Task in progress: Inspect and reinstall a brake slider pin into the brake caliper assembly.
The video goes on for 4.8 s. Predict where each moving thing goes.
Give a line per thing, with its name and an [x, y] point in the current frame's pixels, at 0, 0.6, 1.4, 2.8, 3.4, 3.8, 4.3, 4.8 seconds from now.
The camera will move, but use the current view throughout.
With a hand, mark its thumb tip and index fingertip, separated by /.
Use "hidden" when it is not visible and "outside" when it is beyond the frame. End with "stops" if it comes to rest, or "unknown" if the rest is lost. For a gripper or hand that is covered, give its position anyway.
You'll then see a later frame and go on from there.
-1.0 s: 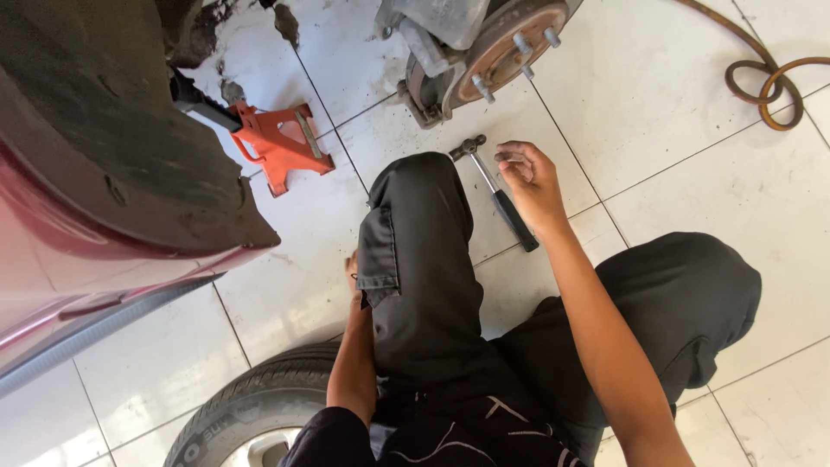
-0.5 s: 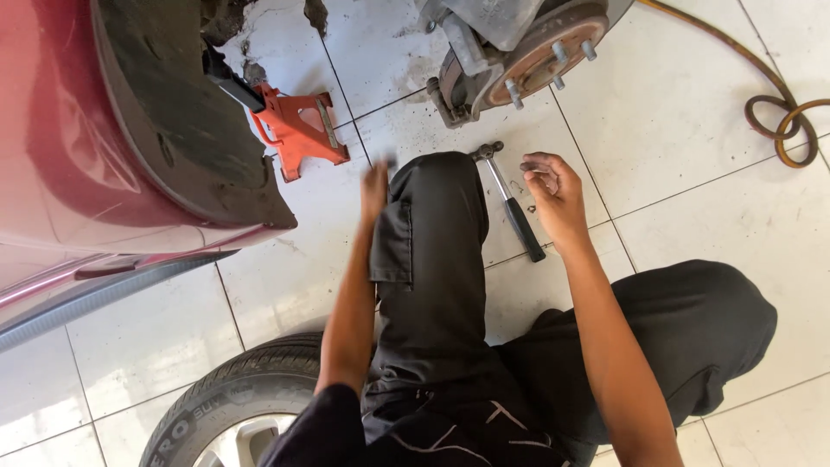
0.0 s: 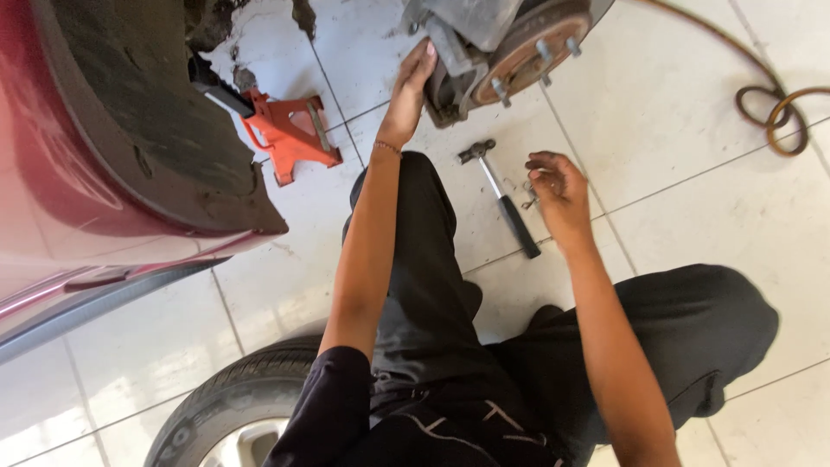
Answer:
left hand: [428, 54]/[429, 39] [430, 45]/[418, 77] [427, 65]/[426, 55] [430, 60]/[443, 58] [424, 58]/[414, 85] [419, 60]/[416, 87] [420, 69]/[439, 77] [428, 62]/[418, 90]
right hand: [533, 175]/[530, 160] [526, 174]/[523, 159] [496, 123]/[505, 97] [466, 76]/[491, 46] [544, 213]/[548, 204] [536, 221]/[536, 214] [539, 217]/[539, 210] [532, 221]/[530, 216]

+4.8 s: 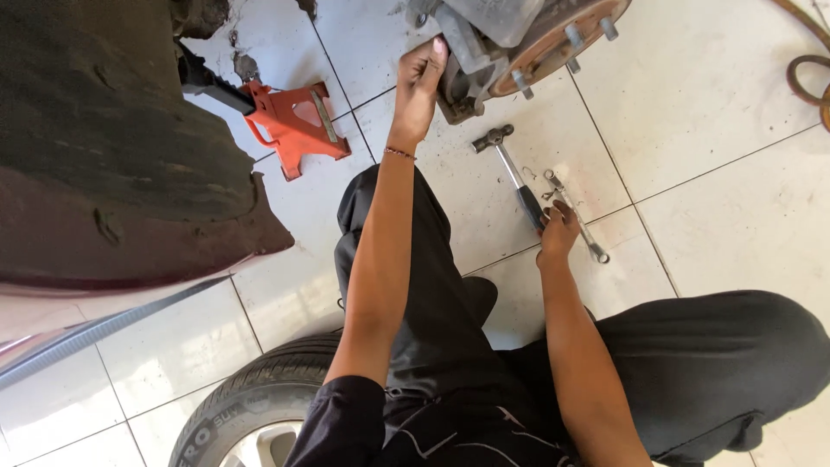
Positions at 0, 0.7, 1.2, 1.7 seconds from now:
left hand: [438, 43]/[427, 74] [429, 39]/[436, 67] [433, 45]/[422, 76] [409, 30]/[410, 48]
right hand: [553, 209]/[551, 202] [549, 204]/[547, 196] [536, 208]/[535, 200] [530, 209]/[528, 202]

